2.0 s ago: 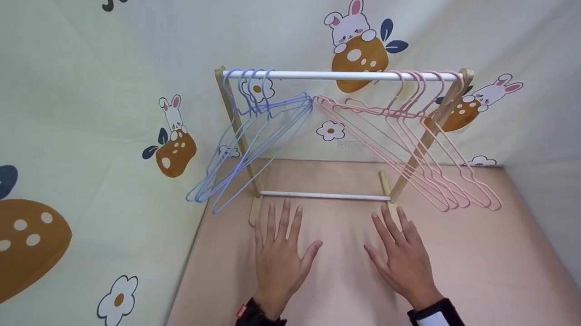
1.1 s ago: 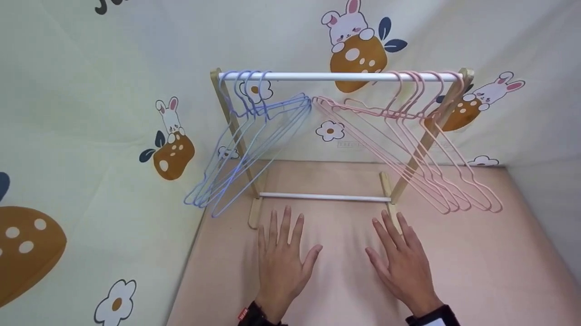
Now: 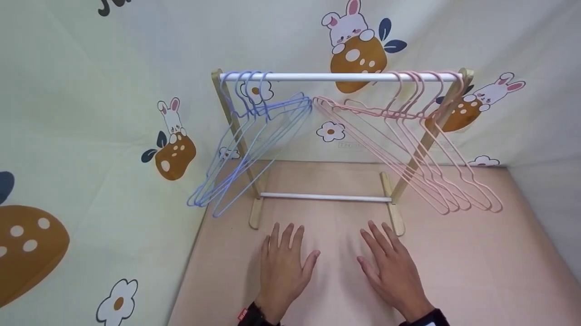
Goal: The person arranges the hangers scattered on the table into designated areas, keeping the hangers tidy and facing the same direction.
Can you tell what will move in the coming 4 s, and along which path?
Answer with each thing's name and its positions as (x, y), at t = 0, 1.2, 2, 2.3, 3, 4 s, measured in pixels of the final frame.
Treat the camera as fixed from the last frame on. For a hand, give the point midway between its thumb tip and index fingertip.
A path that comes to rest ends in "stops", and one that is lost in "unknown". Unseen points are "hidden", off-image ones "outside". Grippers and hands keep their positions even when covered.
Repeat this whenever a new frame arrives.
bunch of blue hangers: (252, 147) (260, 131) (269, 129) (274, 120) (318, 203) (327, 250)
bunch of pink hangers: (414, 147) (402, 137) (396, 130) (401, 125) (412, 217) (362, 199)
left hand: (305, 241) (232, 164) (249, 165) (254, 171) (296, 250) (296, 253)
right hand: (358, 246) (435, 171) (426, 173) (430, 178) (449, 263) (380, 241)

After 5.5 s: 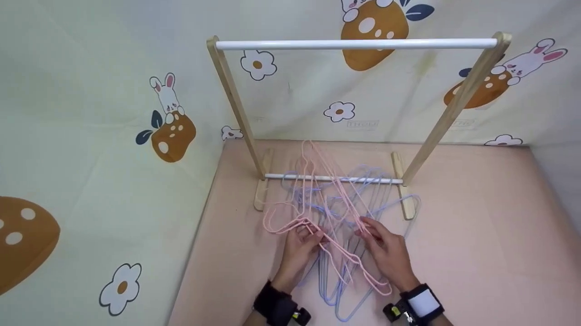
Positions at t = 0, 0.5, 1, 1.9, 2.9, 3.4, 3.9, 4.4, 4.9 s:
bunch of blue hangers: (347, 234) (347, 234) (347, 234) (386, 231) (421, 217) (425, 220) (432, 216) (439, 208) (406, 209)
bunch of pink hangers: (327, 220) (326, 223) (332, 225) (320, 241) (323, 250) (318, 256) (321, 257) (319, 254) (322, 246)
left hand: (314, 230) (283, 223) (307, 230) (323, 235) (313, 216) (320, 233) (327, 249) (322, 246) (316, 206)
right hand: (357, 229) (373, 219) (373, 216) (391, 196) (409, 179) (413, 181) (391, 182) (397, 185) (410, 174)

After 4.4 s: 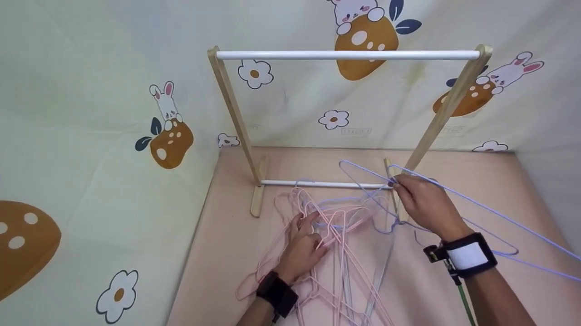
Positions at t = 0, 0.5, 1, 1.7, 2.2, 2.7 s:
bunch of blue hangers: (431, 210) (400, 211) (348, 229) (333, 229) (353, 213) (362, 211)
bunch of pink hangers: (316, 259) (318, 251) (310, 248) (315, 238) (317, 228) (311, 229)
left hand: (319, 251) (312, 212) (265, 202) (301, 241) (302, 217) (278, 222)
right hand: (390, 189) (403, 178) (347, 181) (342, 269) (358, 226) (362, 233)

